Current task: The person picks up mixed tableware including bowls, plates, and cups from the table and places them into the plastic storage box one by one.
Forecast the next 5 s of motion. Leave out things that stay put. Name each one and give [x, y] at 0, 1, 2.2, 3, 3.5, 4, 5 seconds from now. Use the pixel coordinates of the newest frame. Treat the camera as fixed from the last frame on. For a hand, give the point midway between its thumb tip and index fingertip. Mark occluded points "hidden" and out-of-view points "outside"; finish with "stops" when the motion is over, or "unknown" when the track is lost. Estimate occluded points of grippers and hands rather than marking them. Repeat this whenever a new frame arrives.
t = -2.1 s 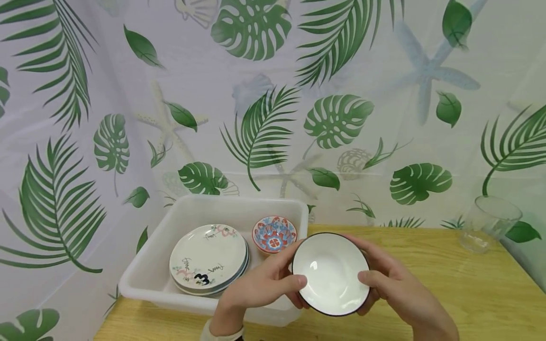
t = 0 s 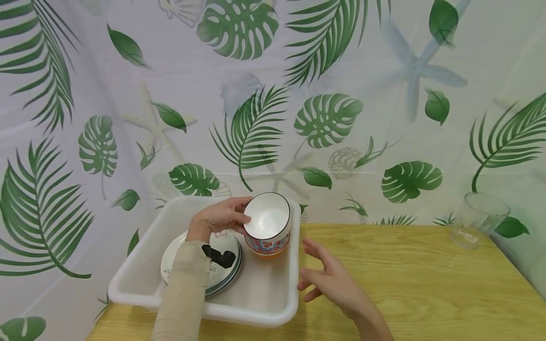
white bowl with dark rim: [267, 218] [266, 228] stops
left hand: [268, 207] [266, 217] [263, 219] [258, 207] [259, 194] [261, 186] [271, 207]

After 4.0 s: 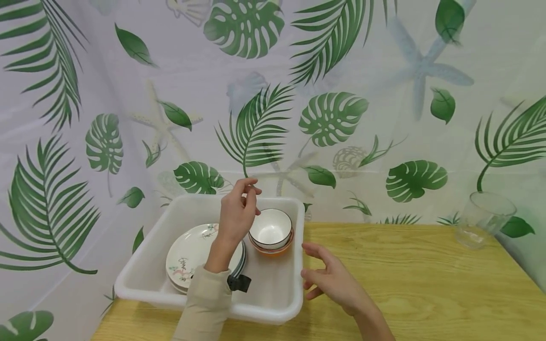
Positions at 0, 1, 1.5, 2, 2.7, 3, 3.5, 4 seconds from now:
left hand: [266, 184] [276, 205] [279, 215] [288, 222] stops
right hand: [307, 250] [306, 250] [306, 250] [307, 250] [356, 234] [382, 231] [412, 233] [455, 236]

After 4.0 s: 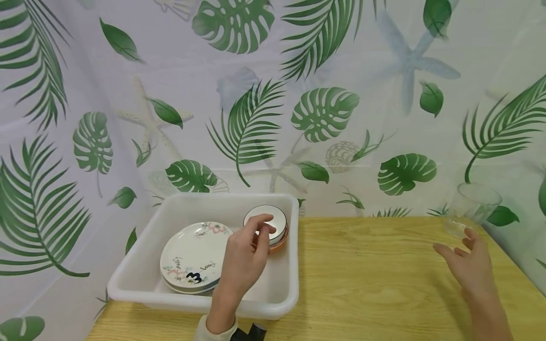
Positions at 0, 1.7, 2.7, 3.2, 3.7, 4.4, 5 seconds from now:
clear drinking glass: [469, 210] [471, 211] [468, 211] [460, 216] [447, 223] [420, 244] [389, 255]
left hand: [279, 219] [282, 221] [281, 221] [284, 222] [286, 223] [289, 224] [294, 227]
right hand: [444, 227] [465, 211] [457, 209] [457, 212] [441, 217] [417, 235] [386, 246]

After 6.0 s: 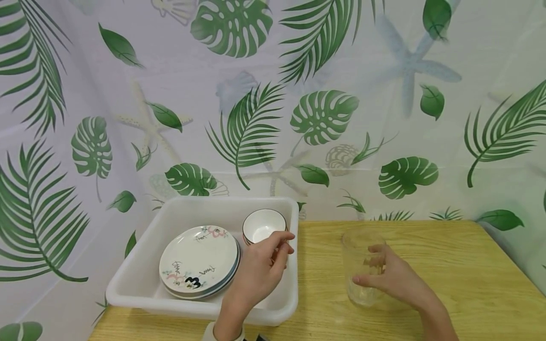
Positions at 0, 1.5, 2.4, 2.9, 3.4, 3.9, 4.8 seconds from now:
clear drinking glass: [364, 267] [319, 253] [298, 253] [288, 249] [274, 243] [267, 242] [266, 248]
left hand: [298, 235] [320, 244] [306, 244] [298, 241] [285, 236] [278, 235] [276, 240]
right hand: [362, 255] [329, 249] [317, 255] [311, 256] [302, 259] [298, 261] [293, 265]

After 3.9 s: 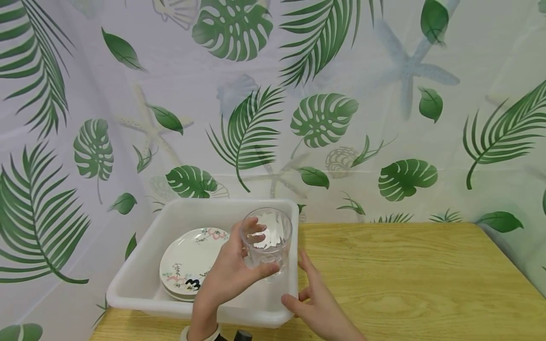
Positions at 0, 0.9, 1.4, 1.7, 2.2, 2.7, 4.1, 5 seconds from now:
clear drinking glass: [267, 243] [266, 250] [266, 258] [270, 259] [271, 264] [269, 273] [263, 278] [260, 277]
left hand: [278, 236] [276, 241] [276, 249] [279, 251] [279, 258] [277, 263] [269, 261] [264, 255]

